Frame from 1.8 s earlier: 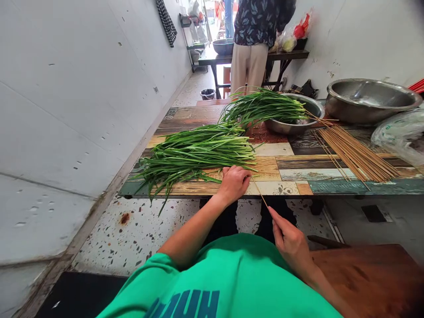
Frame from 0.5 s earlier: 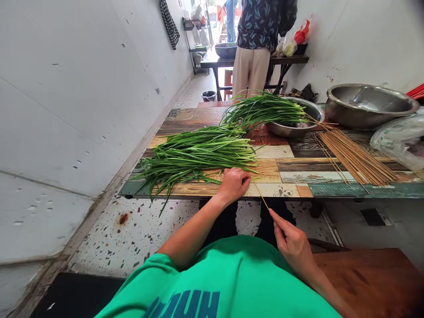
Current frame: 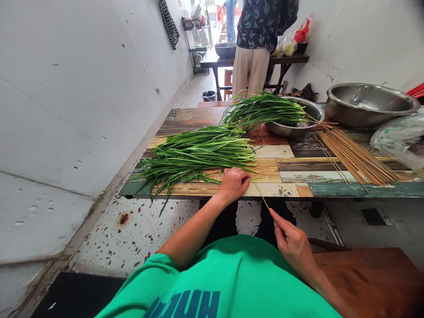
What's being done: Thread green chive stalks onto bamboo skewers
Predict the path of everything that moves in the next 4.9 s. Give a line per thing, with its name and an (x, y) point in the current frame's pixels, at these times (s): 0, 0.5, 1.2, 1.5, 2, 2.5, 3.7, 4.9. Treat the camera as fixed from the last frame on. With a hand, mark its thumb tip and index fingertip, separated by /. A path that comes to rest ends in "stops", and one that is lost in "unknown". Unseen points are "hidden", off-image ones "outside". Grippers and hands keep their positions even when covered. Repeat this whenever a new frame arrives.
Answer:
bamboo skewer: (262, 196) (261, 196) (260, 191) (261, 191) (262, 190) (262, 190) (264, 189) (266, 186)
small bunch of green chive stalks: (215, 181) (215, 181) (233, 186) (234, 186) (235, 187) (235, 186) (246, 184) (243, 181)
left hand: (249, 178)/(249, 181) (250, 179)/(251, 181) (250, 176)/(251, 177) (251, 171)/(250, 174) (252, 172)/(252, 175) (252, 172)/(252, 175) (252, 170)/(252, 174) (162, 176)/(166, 168)
right hand: (276, 224)/(268, 209) (275, 224)/(266, 210) (270, 211)/(263, 200) (272, 214)/(265, 203) (275, 215)/(267, 203) (275, 215)/(268, 203) (271, 204)/(265, 193) (273, 203)/(269, 192)

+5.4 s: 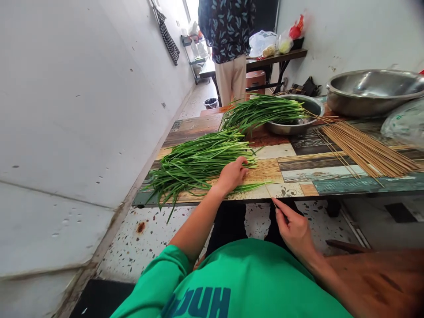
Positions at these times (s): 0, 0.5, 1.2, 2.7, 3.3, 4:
left hand: (246, 169)/(249, 163) (252, 170)/(254, 170) (250, 170)/(255, 169) (252, 171)/(255, 171) (247, 168)/(248, 168) (251, 170)/(252, 171)

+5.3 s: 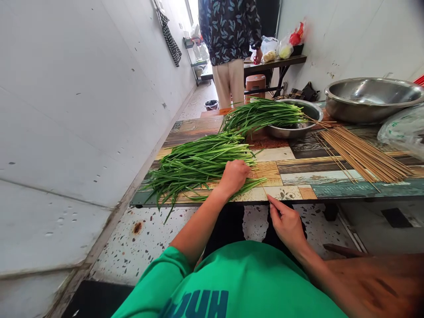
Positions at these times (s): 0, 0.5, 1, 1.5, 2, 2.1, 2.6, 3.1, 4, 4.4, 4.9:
left hand: (250, 172)/(251, 176) (249, 171)/(250, 172) (248, 170)/(251, 173) (249, 171)/(252, 172) (248, 171)/(252, 172) (248, 171)/(252, 172) (249, 171)/(252, 172) (249, 171)/(252, 172) (249, 174)/(255, 177) (241, 169)/(241, 171) (249, 171)/(251, 170)

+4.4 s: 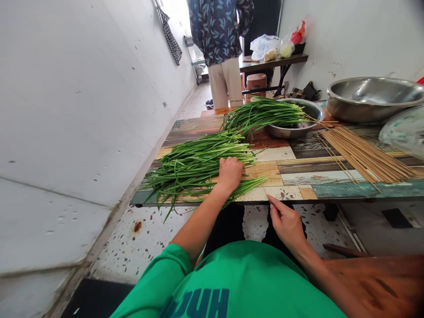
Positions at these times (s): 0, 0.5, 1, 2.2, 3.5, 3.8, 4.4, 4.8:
left hand: (241, 169)/(242, 171) (249, 171)/(252, 170) (250, 170)/(252, 172) (249, 171)/(253, 172) (249, 170)/(252, 171) (249, 171)/(253, 171) (243, 168)/(249, 170) (239, 169)/(242, 172)

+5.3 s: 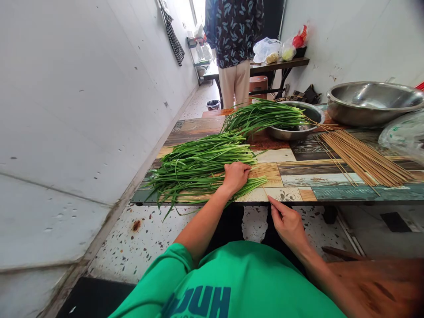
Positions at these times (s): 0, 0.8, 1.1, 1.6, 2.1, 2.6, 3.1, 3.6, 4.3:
left hand: (248, 170)/(252, 170) (249, 170)/(253, 171) (248, 170)/(252, 170) (248, 170)/(252, 170) (249, 171)/(253, 171) (251, 173)/(255, 174) (240, 163)/(243, 164) (245, 167)/(248, 166) (246, 170)/(252, 167)

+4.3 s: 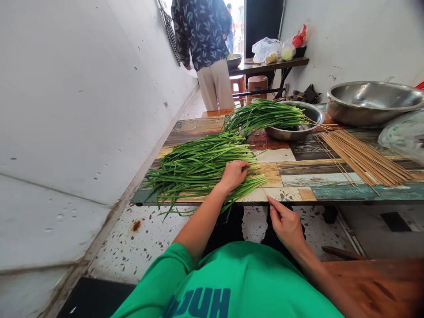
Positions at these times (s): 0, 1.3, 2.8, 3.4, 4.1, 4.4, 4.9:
single green chive leaf: hidden hidden (250, 167) (191, 98) hidden hidden hidden
left hand: (245, 170)/(251, 167) (247, 170)/(251, 169) (257, 174)/(250, 172) (175, 49)/(179, 65) (247, 164)/(248, 165) (250, 168)/(253, 166) (250, 168)/(252, 168)

